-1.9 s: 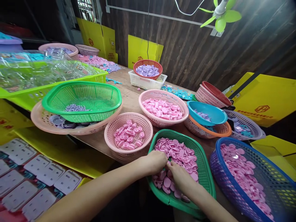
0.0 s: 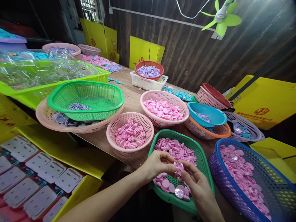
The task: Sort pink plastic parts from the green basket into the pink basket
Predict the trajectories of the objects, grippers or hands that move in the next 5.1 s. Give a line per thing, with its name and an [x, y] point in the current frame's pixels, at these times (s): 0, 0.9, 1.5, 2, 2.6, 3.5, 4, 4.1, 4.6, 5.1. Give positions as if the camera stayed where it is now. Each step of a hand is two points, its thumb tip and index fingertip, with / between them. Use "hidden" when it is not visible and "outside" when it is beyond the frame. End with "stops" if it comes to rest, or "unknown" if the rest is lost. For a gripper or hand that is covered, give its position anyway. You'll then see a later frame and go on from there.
pink plastic part: hidden hidden hidden [171, 162] [177, 160] [166, 151] hidden hidden hidden hidden
left hand: [179, 171]/[178, 164] [154, 142]/[159, 134] [170, 165]/[171, 168] [177, 161]/[175, 159] [177, 162]/[178, 158] [165, 150]/[165, 148] [171, 175]/[170, 174] [177, 178]/[170, 171] [174, 168]/[170, 168] [173, 154]/[175, 153]
right hand: [182, 170]/[178, 162] [173, 168]/[166, 166] [179, 172]/[173, 171] [178, 172]/[172, 168] [180, 162]/[177, 157] [174, 159]/[169, 154] [177, 167]/[170, 167] [176, 166]/[171, 167] [178, 164]/[174, 164] [180, 162]/[176, 154]

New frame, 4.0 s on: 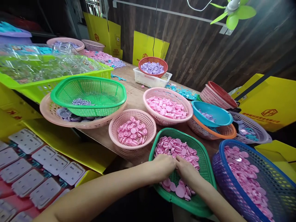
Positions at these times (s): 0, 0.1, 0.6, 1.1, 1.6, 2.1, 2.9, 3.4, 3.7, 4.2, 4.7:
pink plastic part: hidden hidden hidden [178, 156] [177, 158] [179, 157] [168, 138] hidden hidden hidden hidden
left hand: [173, 174]/[172, 173] [179, 177]/[172, 170] [176, 167]/[172, 167] [176, 153]/[177, 152] [181, 159]/[186, 157] [180, 156]/[184, 155] [165, 140]/[168, 136] [164, 168]/[166, 170] [162, 168]/[162, 169] [168, 159]/[167, 161] [180, 147]/[173, 150]
right hand: [178, 166]/[172, 165] [178, 165]/[172, 165] [180, 163]/[176, 162] [183, 161]/[179, 153] [180, 163]/[175, 152] [183, 159]/[180, 150] [180, 154]/[178, 144] [174, 160]/[168, 154] [174, 161]/[171, 158] [181, 174]/[173, 169] unknown

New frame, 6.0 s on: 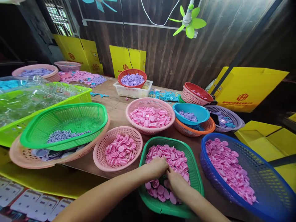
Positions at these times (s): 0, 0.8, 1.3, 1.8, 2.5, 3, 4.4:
pink plastic part: hidden hidden hidden [176, 174] [164, 173] [166, 172] [162, 173]
left hand: [163, 170]/[166, 171] [157, 173]/[160, 171] [158, 174]/[159, 173] [164, 176]/[166, 173] [166, 177]/[169, 174] [164, 178]/[161, 172] [162, 177]/[164, 170]
right hand: [171, 182]/[162, 170] [169, 181]/[163, 179] [168, 180]/[167, 184] [176, 175]/[172, 168] [167, 173]/[162, 169] [170, 175]/[165, 166] [164, 176]/[162, 170]

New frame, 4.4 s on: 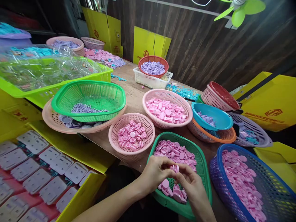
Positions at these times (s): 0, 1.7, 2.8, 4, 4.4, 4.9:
pink plastic part: hidden [175, 170] [174, 161] hidden hidden hidden
left hand: [176, 174]/[178, 166] [167, 166]/[169, 167] [173, 165]/[174, 160] [162, 171]/[164, 171] [174, 167]/[169, 161] [173, 161]/[173, 155]
right hand: [177, 173]/[175, 166] [177, 171]/[173, 168] [175, 164]/[172, 158] [174, 174]/[168, 166] [173, 169]/[170, 162] [177, 165]/[174, 156]

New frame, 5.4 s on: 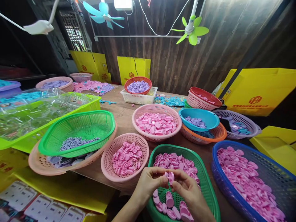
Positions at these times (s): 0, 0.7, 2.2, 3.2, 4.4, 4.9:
pink plastic part: [169, 177] [134, 146] hidden hidden hidden hidden
left hand: [170, 180]/[171, 172] [137, 151]/[136, 145] [157, 198]/[157, 196] [167, 166]/[169, 166] [159, 166]/[164, 165] [168, 177]/[170, 173]
right hand: [174, 182]/[169, 171] [181, 173]/[176, 171] [176, 202]/[168, 197] [178, 170]/[175, 163] [188, 194]/[181, 190] [187, 193]/[181, 190]

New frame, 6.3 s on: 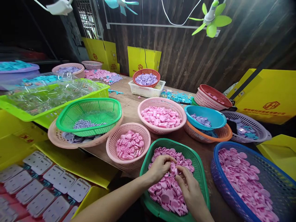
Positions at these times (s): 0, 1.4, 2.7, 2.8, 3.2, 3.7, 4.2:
left hand: [170, 165]/[178, 162] [172, 173]/[175, 163] [168, 176]/[171, 180] [167, 176]/[170, 181] [169, 180]/[170, 185] unknown
right hand: [178, 175]/[175, 168] [176, 173]/[174, 165] [177, 170]/[173, 170] [176, 169]/[173, 170] [179, 173]/[173, 169] [181, 171]/[176, 166] [176, 174]/[177, 167]

